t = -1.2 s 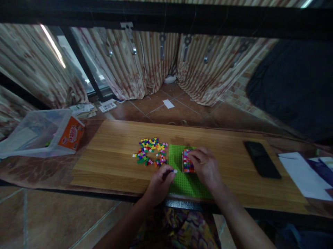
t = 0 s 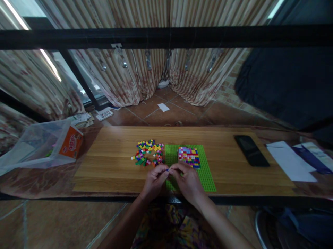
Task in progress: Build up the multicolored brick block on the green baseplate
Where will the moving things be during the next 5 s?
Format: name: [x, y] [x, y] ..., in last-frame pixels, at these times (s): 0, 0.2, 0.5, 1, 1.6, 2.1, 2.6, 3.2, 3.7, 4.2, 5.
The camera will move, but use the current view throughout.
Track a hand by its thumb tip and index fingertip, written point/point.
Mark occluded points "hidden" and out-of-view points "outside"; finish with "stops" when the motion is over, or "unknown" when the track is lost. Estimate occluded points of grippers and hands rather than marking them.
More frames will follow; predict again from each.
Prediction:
small pale lilac brick: [170, 169] [176, 165] [185, 152] hidden hidden hidden hidden hidden hidden hidden hidden
small dark blue brick: [167, 172] [169, 171] [169, 169] [169, 169] [170, 169] [170, 170] [169, 169] [167, 169] [193, 151] [188, 146] hidden
left hand: [170, 172]/[170, 175] [169, 171]/[170, 174] [169, 170]/[170, 173] [170, 170]/[170, 173] [170, 171]/[171, 173] [170, 171]/[171, 173] [169, 170]/[171, 172] [169, 171]/[171, 169] stops
right hand: [171, 169]/[169, 174] [178, 165]/[175, 167] [187, 152]/[185, 154] [185, 152]/[182, 152] [189, 151]/[187, 149] [183, 149]/[183, 148] [185, 149]/[183, 147] [169, 170]/[166, 169] [195, 154]/[193, 151] [191, 148]/[187, 147] [190, 149]/[184, 149]

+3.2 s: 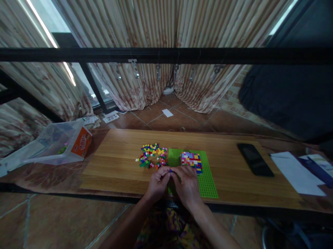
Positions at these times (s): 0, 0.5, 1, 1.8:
small dark blue brick: [171, 172] [196, 155] [192, 151] hidden
right hand: [172, 173]/[170, 171] [198, 158]/[196, 156] [194, 153]/[190, 151] [193, 154]/[188, 153]

